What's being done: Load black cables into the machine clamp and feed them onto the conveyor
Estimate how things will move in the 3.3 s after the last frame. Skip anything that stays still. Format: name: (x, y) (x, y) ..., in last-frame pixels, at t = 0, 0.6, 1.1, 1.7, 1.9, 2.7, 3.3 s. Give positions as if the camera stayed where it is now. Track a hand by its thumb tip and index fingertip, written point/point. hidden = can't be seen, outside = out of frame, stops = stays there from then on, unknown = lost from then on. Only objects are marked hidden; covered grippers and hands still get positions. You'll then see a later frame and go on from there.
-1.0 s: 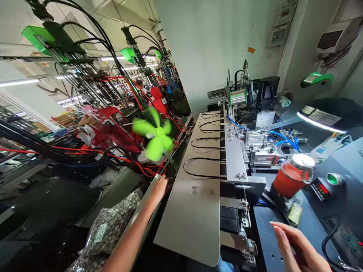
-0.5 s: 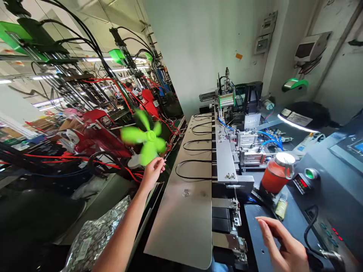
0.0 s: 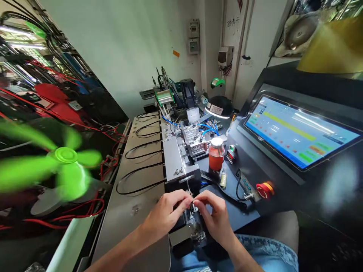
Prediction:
black cable: (104, 197) (122, 219) (115, 235) (107, 233) (107, 233) (114, 227) (114, 227)
left hand: (193, 199)/(193, 209) (191, 211)/(195, 211) (191, 201)/(192, 209) (183, 194)/(185, 202) (183, 194)/(184, 202) (182, 198)/(189, 194) (180, 197)/(183, 198)
right hand: (196, 202)/(193, 205) (201, 209)/(202, 218) (197, 202)/(196, 210) (202, 195)/(202, 201) (201, 194)/(201, 201) (193, 189)/(196, 200) (197, 194)/(191, 195)

